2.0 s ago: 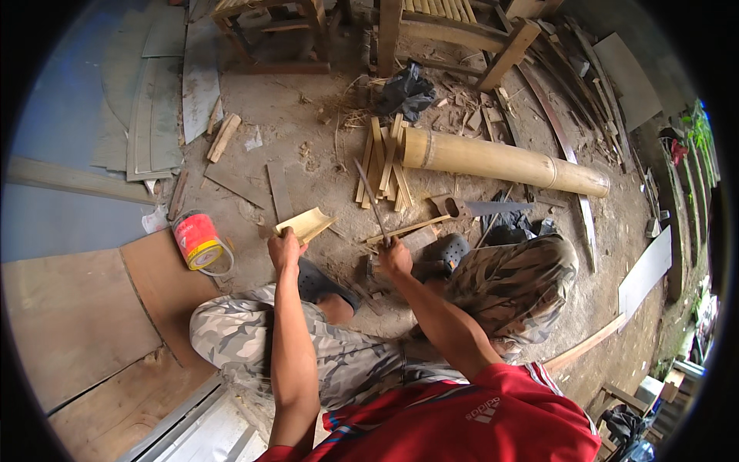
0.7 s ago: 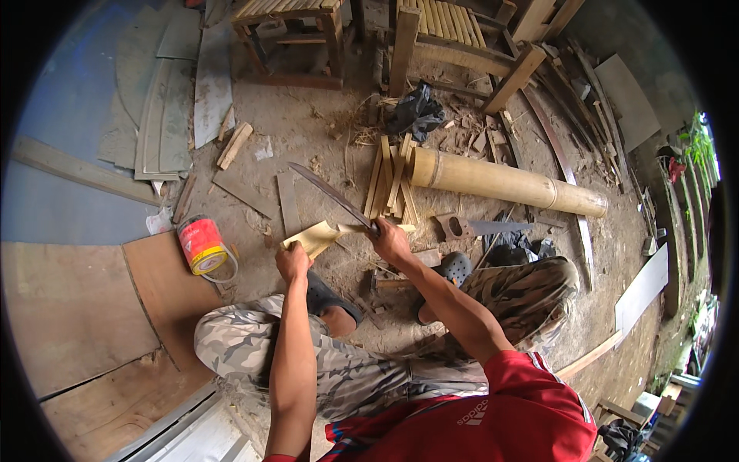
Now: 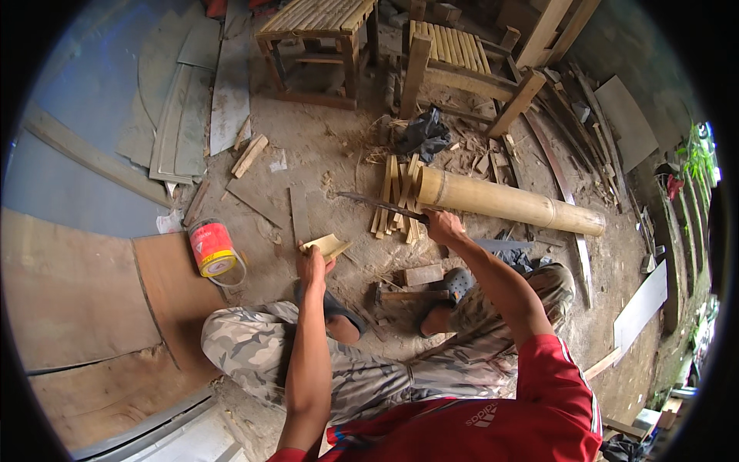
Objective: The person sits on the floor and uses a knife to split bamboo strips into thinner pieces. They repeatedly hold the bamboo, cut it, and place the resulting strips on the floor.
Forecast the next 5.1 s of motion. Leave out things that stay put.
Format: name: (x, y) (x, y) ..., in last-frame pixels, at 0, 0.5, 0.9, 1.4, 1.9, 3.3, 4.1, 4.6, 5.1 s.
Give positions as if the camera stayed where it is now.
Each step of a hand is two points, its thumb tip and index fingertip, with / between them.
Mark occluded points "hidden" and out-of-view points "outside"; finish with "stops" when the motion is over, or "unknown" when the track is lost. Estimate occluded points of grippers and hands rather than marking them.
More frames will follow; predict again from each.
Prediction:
long machete knife: (385, 206) (415, 231) (368, 248) (361, 251) (360, 249) (348, 239) (347, 236) (349, 227) (343, 222)
wide curved bamboo piece: (326, 247) (343, 239) (340, 240) (344, 240) (344, 239) (338, 239) (339, 238) (340, 231) (339, 230)
left hand: (314, 245)/(306, 243) (341, 233)/(329, 228) (344, 241)/(333, 227) (344, 241)/(337, 235) (346, 241)/(339, 238) (338, 241)/(333, 235) (338, 242)/(334, 235) (342, 233)/(333, 232) (334, 228)/(329, 225)
right hand: (432, 222)/(423, 211) (407, 259)/(420, 257) (389, 294)/(404, 295) (385, 294)/(401, 295) (388, 292)/(403, 296) (370, 281)/(388, 287) (370, 279)/(387, 285) (368, 269)/(387, 281) (360, 264)/(381, 275)

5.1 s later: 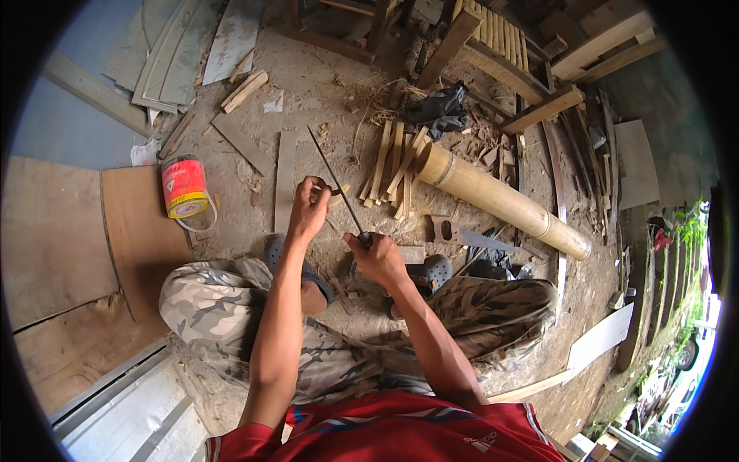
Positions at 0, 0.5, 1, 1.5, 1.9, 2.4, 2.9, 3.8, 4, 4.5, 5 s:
long machete knife: (337, 185) (350, 220) (343, 195) (341, 172) (344, 173) (339, 178) (351, 180) (359, 142) (360, 162) (360, 167) (371, 100)
wide curved bamboo piece: (329, 192) (330, 194) (331, 196) (328, 191) (333, 191) (326, 193) (336, 201) (333, 164) (342, 188) (346, 187) (338, 121)
left hand: (325, 189)/(319, 184) (409, 156)/(411, 116) (381, 147)/(387, 111) (258, 134)/(244, 109) (241, 159)/(239, 145) (237, 160)/(249, 155) (225, 161)/(251, 163) (241, 165)/(246, 163) (256, 166)/(261, 165) (253, 161)/(257, 159) (248, 164)/(253, 162)
right hand: (346, 235)/(365, 251) (345, 239)/(364, 254) (343, 232)/(359, 248) (352, 234)/(370, 250) (353, 232)/(364, 241) (355, 238)/(362, 244) (361, 234)/(370, 241) (366, 231)/(376, 243) (366, 226)/(374, 234) (362, 220)/(368, 226) (364, 194)/(369, 203)

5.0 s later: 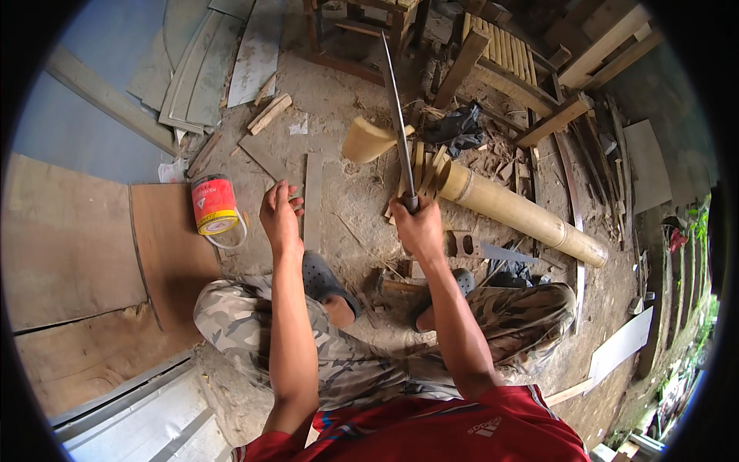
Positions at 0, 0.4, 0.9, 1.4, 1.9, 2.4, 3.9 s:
long machete knife: (398, 121) (378, 159) (384, 179) (375, 198) (384, 184) (396, 159) (362, 213)
wide curved bamboo piece: (368, 141) (366, 184) (373, 200) (369, 208) (375, 196) (390, 179) (368, 220)
left hand: (285, 181)/(288, 179) (289, 180)/(292, 177) (293, 177)/(297, 175) (293, 177)/(296, 175) (291, 176)/(295, 174) (291, 177)/(295, 176) (356, 223)/(358, 212)
right hand: (394, 210)/(398, 218) (389, 218)/(395, 224) (390, 232)/(396, 241) (388, 247)/(392, 252) (389, 232)/(395, 240) (390, 230)/(394, 235) (369, 266)/(376, 272)

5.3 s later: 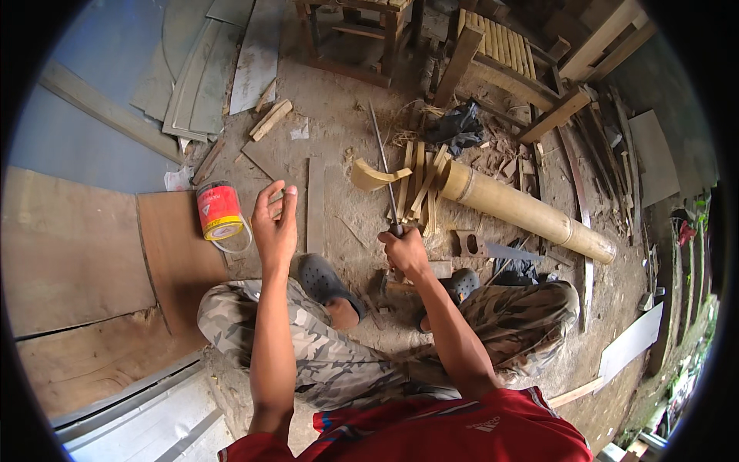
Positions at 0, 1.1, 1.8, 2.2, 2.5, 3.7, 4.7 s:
long machete knife: (385, 166) (377, 224) (366, 238) (424, 241) (443, 240) (430, 233) (448, 178)
wide curved bamboo piece: (373, 177) (375, 307) (375, 307) (375, 307) (375, 307) (372, 256) (371, 207)
narrow bamboo strip: hidden (401, 257) (406, 250) (415, 188) (427, 174) stops
left hand: (293, 188)/(283, 182) (343, 218)/(330, 218) (387, 254)/(384, 274) (387, 213)/(381, 215) (415, 206)/(403, 197) (353, 229)/(344, 228) (321, 174)/(321, 180)
right hand: (381, 236)/(389, 249) (388, 266)/(391, 273) (395, 276)/(401, 277) (417, 280)/(422, 281) (428, 279)/(433, 282) (415, 271)/(423, 276) (429, 225)/(428, 227)

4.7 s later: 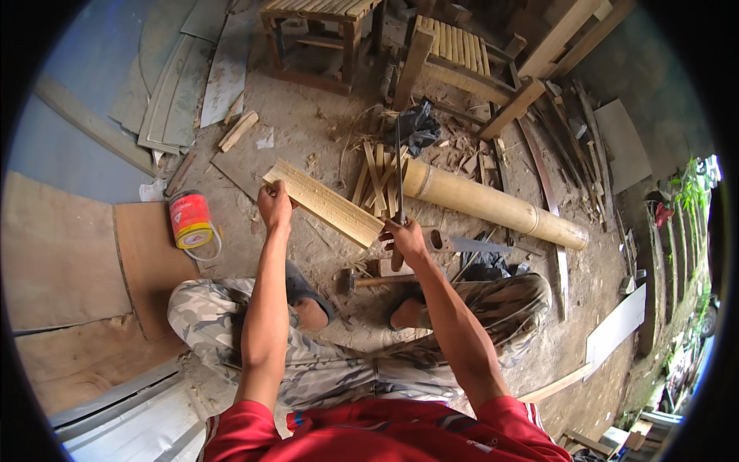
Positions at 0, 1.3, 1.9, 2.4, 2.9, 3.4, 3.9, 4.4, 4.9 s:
long machete knife: (400, 173) (389, 137) (384, 161) (344, 223) (346, 225) (344, 225) (343, 225) (341, 218) (361, 249)
wide curved bamboo piece: (324, 204) (338, 209) (334, 220) (331, 218) (333, 217) (334, 218) (334, 219) (333, 218) hidden
left hand: (280, 179)/(281, 185) (335, 215)/(335, 206) (343, 223)/(336, 217) (336, 225)/(335, 218) (340, 223)/(339, 220) (340, 224)/(338, 221) (338, 226)/(337, 223) (335, 224)/(336, 220) (379, 175)/(380, 146)
right hand: (384, 219)/(384, 223) (354, 213)/(361, 208) (365, 228)/(370, 226) (361, 277)/(370, 278) (363, 277)/(371, 277) (362, 276)/(371, 276) (359, 271)/(370, 276) (355, 266)/(368, 273) (361, 270)/(370, 274)

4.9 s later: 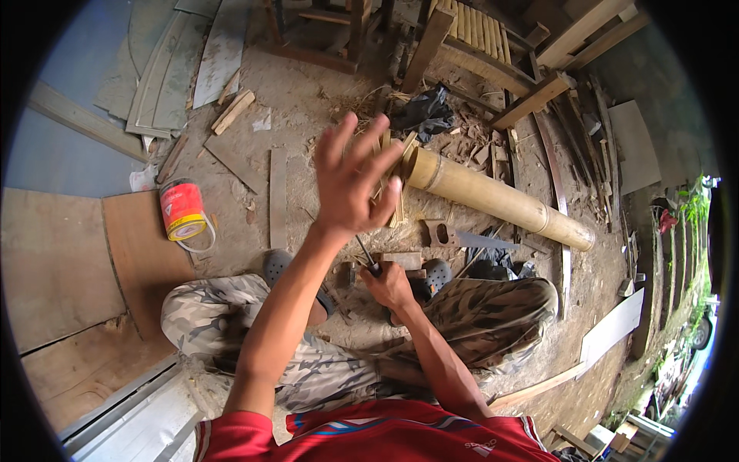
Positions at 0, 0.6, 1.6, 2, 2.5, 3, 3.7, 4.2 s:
long machete knife: (363, 247) (367, 239) (353, 222) (335, 189) (330, 172) (337, 144) (345, 174) (337, 187)
wide curved bamboo piece: hidden hidden (334, 210) (326, 201) (319, 193) (320, 172) (337, 202) (333, 205)
left hand: (388, 178)/(391, 145) (403, 172)/(416, 135) (372, 154)/(376, 118) (224, 173)/(214, 150) (204, 190)/(208, 173) (202, 188)/(208, 175) (208, 182)/(216, 169) (209, 180)/(218, 166)
right hand: (362, 271)/(372, 273) (366, 262)/(374, 264) (360, 255)/(370, 260) (348, 248)/(358, 254) (346, 246)/(357, 252) (342, 229)/(351, 238) (346, 234)/(353, 240) (344, 239)/(350, 244)

